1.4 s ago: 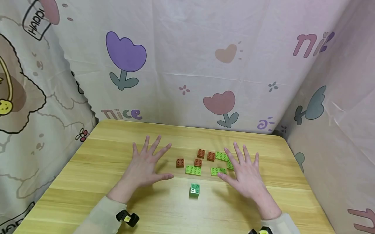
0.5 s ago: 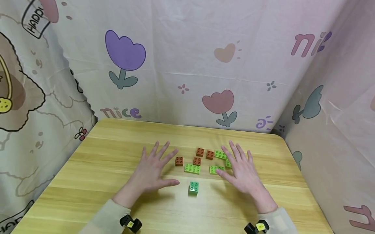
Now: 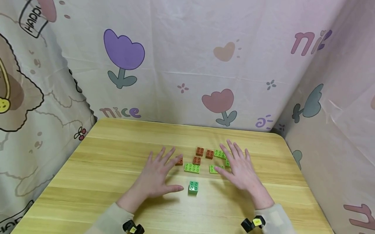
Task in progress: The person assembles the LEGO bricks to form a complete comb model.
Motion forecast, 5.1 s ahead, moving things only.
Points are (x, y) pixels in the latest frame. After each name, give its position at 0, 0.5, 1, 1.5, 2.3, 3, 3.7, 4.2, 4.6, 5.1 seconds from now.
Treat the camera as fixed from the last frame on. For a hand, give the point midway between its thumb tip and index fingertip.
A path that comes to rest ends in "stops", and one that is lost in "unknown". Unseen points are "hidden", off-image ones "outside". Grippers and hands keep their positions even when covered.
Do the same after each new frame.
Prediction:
left hand: (179, 172) (185, 179) (190, 182) (192, 184) (194, 187) (193, 189) (193, 192) stops
right hand: (215, 157) (214, 156) (212, 156) (209, 155) (206, 155) stops

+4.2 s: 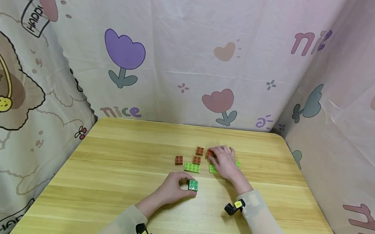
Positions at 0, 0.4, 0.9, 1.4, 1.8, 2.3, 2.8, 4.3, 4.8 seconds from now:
brown 2x2 LEGO brick: (210, 153) (210, 153) (209, 154) (209, 156) (209, 159) (207, 161) (205, 166) (198, 176) (195, 180)
right hand: (206, 154) (206, 154) (205, 155) (205, 157) (204, 159) (203, 162) (201, 166) (193, 178) (189, 182)

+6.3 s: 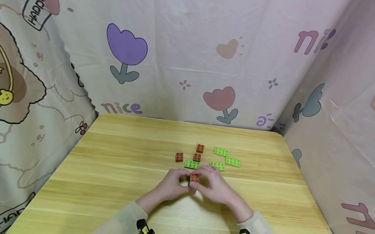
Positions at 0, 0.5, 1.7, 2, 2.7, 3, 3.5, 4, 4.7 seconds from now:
right hand: (187, 182) (186, 182) (186, 183) (187, 182) (195, 171) (201, 166) (209, 162) (217, 160) (228, 157)

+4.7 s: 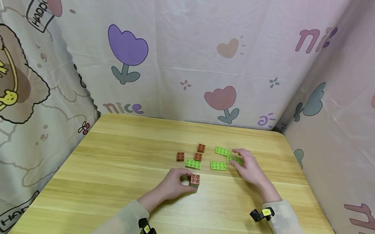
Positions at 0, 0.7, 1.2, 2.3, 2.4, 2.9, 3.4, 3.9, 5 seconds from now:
lime green 2x4 LEGO plate: (234, 160) (234, 160) (235, 159) (232, 156) (230, 156) (225, 159) (217, 164) (210, 169) (200, 177)
right hand: (229, 156) (230, 160) (231, 160) (226, 156) (225, 157) (218, 160) (210, 165) (203, 170) (193, 179)

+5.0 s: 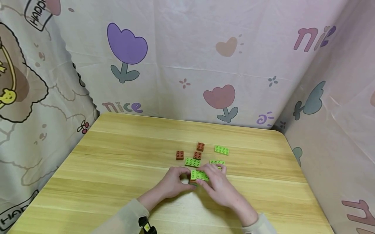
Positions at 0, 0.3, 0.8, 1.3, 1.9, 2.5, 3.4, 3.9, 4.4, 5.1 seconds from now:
left hand: (192, 187) (192, 187) (192, 187) (193, 186) (194, 185) (194, 179) (194, 180) (194, 179) (192, 177) (176, 155)

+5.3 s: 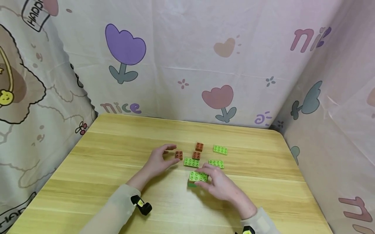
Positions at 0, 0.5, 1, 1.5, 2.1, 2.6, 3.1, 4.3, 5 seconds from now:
brown 2x2 LEGO brick: (179, 155) (179, 155) (179, 154) (179, 152) (180, 154) (186, 159) (191, 167) (195, 173) (195, 174)
left hand: (174, 153) (176, 154) (177, 156) (177, 154) (179, 155) (186, 161) (191, 171) (195, 178) (195, 178)

